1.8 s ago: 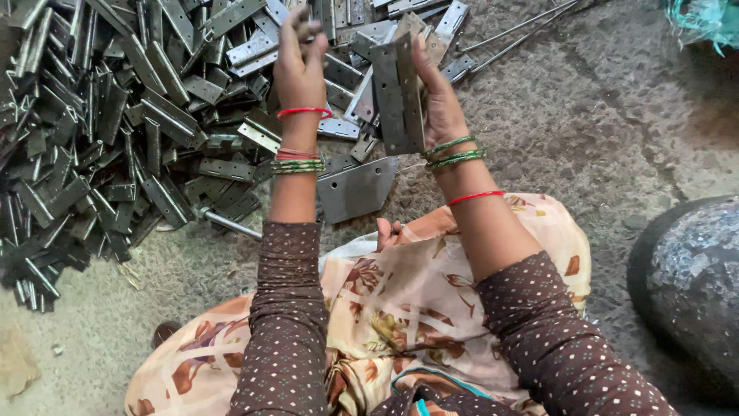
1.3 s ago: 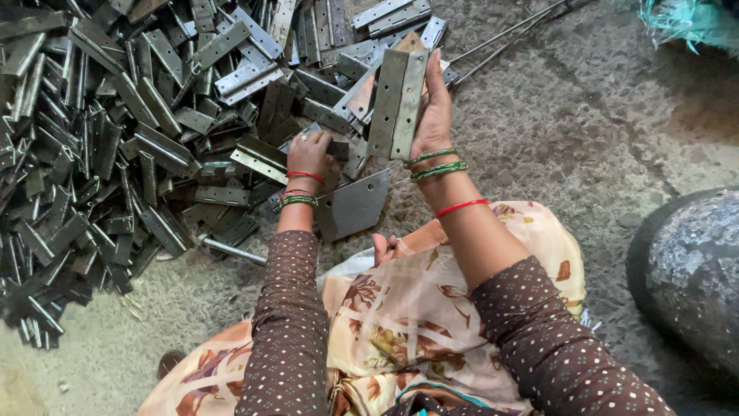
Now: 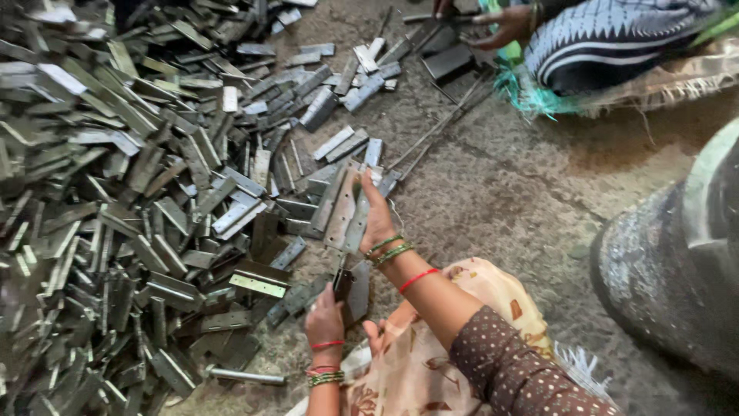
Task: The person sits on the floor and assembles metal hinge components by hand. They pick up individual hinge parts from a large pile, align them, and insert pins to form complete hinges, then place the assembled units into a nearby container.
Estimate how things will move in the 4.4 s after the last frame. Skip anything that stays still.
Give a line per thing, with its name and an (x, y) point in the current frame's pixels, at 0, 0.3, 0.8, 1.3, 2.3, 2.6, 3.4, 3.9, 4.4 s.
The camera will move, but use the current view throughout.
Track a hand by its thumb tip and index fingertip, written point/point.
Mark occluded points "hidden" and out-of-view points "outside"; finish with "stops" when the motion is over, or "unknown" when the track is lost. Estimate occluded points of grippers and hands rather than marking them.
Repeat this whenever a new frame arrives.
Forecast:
stack of steel hinges: (343, 208) (342, 212) (333, 221) (333, 224) (333, 234) (317, 244) (532, 361) outside hidden
dark steel hinge: (342, 281) (330, 281) (338, 284) (307, 282) (263, 283) (331, 249) hidden hidden hidden
left hand: (342, 301)/(328, 281) (343, 298)/(329, 280) (338, 298)/(323, 288) (315, 288)/(297, 288) (274, 281)/(245, 268) (281, 254)/(234, 233) (321, 303)/(310, 290) (326, 300)/(317, 287) (330, 311)/(324, 301)
right hand: (369, 170)/(343, 176) (362, 177)/(337, 191) (351, 185)/(333, 194) (350, 185)/(331, 196) (340, 195)/(322, 212) (335, 208)/(315, 225) (573, 354)/(499, 310) outside (325, 411)/(302, 383)

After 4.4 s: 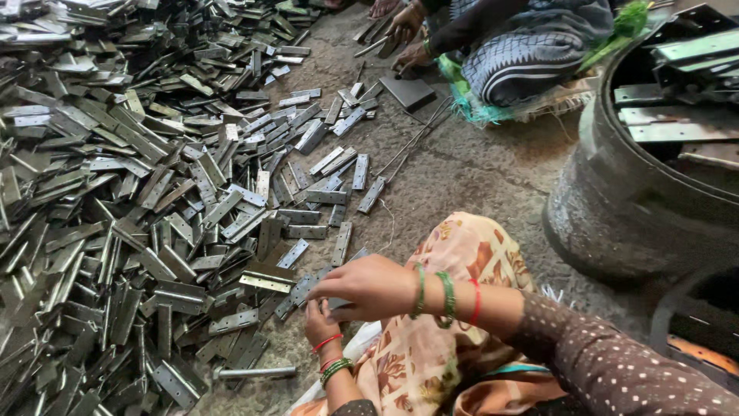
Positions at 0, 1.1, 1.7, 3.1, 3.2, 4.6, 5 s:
shiny brass-tinted steel hinge: (268, 277) (241, 312) (297, 304) (326, 227) (329, 226) (322, 236) (325, 253)
left hand: (325, 300)/(318, 291) (250, 315)/(247, 317) (313, 305)/(303, 310) (299, 304)/(301, 295) (299, 302)/(300, 295) (289, 282)/(282, 283) (280, 268)/(269, 260)
right hand: (339, 318)/(319, 298) (316, 207)/(313, 207) (317, 210)/(315, 210) (327, 207)/(318, 215) (327, 210)/(318, 217) (316, 210)/(311, 222) (317, 229)/(315, 239)

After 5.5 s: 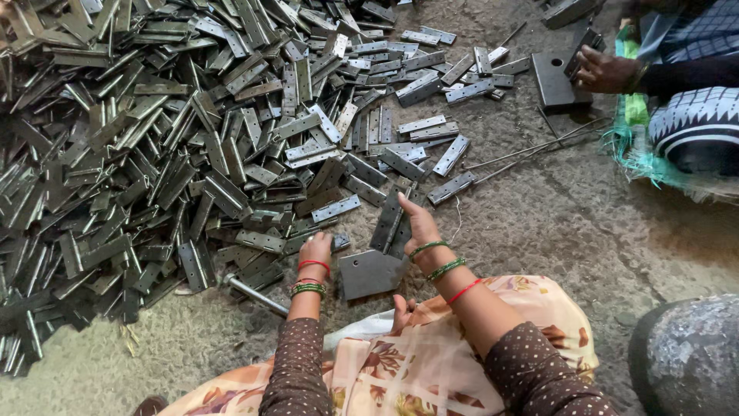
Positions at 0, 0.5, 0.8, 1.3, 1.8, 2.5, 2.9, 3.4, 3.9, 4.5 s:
shiny brass-tinted steel hinge: (394, 222) (400, 217) (397, 221) (413, 212) (412, 215) (411, 217) (411, 213) (410, 214) hidden hidden
dark steel hinge: hidden hidden hidden (359, 277) (373, 255) (380, 268) (371, 255) (359, 251) (385, 231) (449, 192)
left hand: (325, 243)/(329, 237) (350, 260)/(350, 247) (369, 265)/(366, 247) (373, 166)/(363, 142) (366, 273)/(360, 264) (362, 266)/(363, 256) (374, 259)/(361, 249) (365, 258)/(350, 245) (360, 224)/(331, 196) (363, 252)/(356, 240)
right hand: (402, 195)/(394, 203) (409, 193)/(402, 199) (407, 196)/(409, 206) (429, 190)/(425, 195) (426, 192)/(423, 195) (425, 194)/(421, 196) (425, 192)/(423, 199) (426, 191)/(420, 194) (409, 195)/(385, 208) (485, 166)/(474, 166)

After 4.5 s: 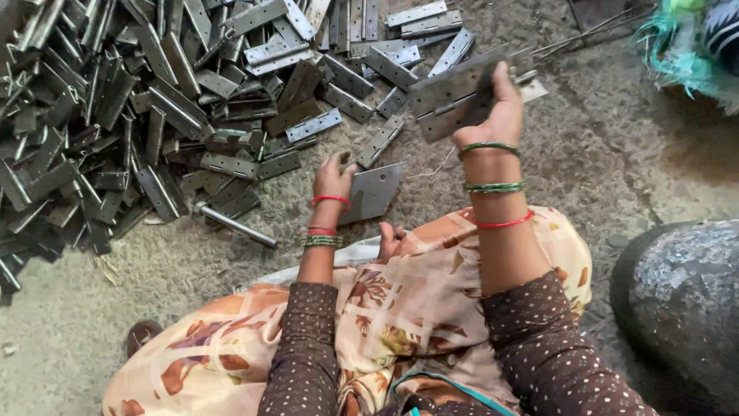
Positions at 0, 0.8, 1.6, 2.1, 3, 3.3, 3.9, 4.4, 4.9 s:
dark steel hinge: (460, 97) (486, 89) (454, 122) (403, 165) hidden hidden hidden hidden hidden
steel hinge: hidden (407, 134) (357, 175) (341, 135) (357, 185) (366, 179) (355, 193) hidden hidden
stack of steel hinges: hidden hidden hidden hidden (371, 206) (375, 196) (364, 200) (355, 205) (368, 197)
left hand: (354, 168)/(345, 154) (397, 140)/(395, 132) (362, 178)/(352, 170) (348, 155)/(332, 135) (364, 213)/(354, 184) (357, 196)/(354, 182) (342, 177)/(343, 168) (334, 176)/(334, 168) (325, 163)/(323, 157)
right hand: (506, 63)/(491, 62) (522, 73)/(513, 71) (487, 87)/(480, 89) (429, 115)/(416, 121) (379, 174)/(374, 178) (378, 174)/(370, 181) (373, 181)/(372, 181) (386, 178)/(360, 180) (383, 174)/(375, 175)

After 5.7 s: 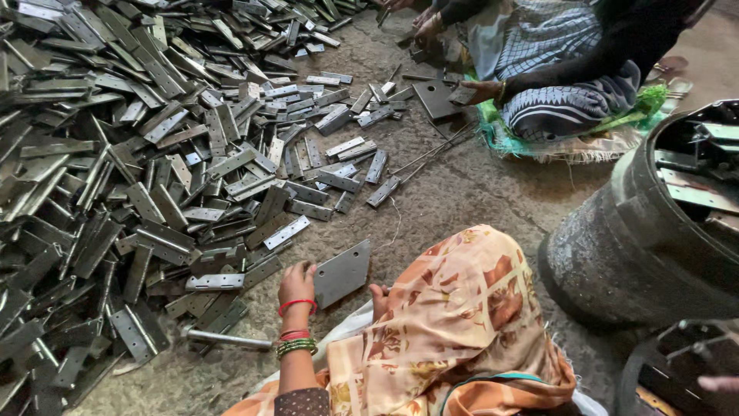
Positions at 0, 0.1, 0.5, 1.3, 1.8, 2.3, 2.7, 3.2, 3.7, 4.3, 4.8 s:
left hand: (313, 266)/(306, 263) (316, 266)/(308, 263) (312, 274)/(303, 270) (319, 275)/(311, 272) (308, 266)/(308, 264) (136, 395)/(197, 363) (112, 337)/(144, 269) (114, 328)/(139, 267) outside/(197, 364) (109, 324)/(145, 227) outside

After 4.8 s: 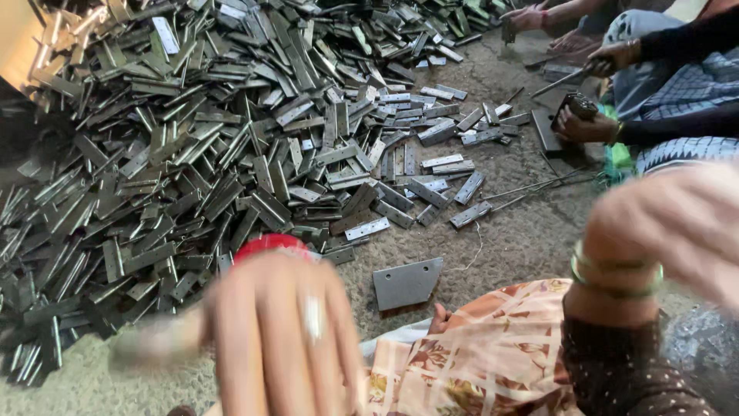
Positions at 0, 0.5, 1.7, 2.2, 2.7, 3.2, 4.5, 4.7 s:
left hand: (122, 266)/(253, 287) (206, 60)/(240, 8) (335, 228)/(348, 224) (310, 225)/(328, 211) (315, 224)/(337, 216) (318, 235)/(337, 233) (315, 234)/(330, 217) (292, 229)/(318, 205)
right hand: (703, 165)/(693, 179) (635, 25)/outside (467, 201)/(453, 207) (394, 113)/(283, 133) (418, 149)/(292, 191) (441, 292)/(432, 265) (540, 178)/(543, 177) (577, 176)/(538, 165)

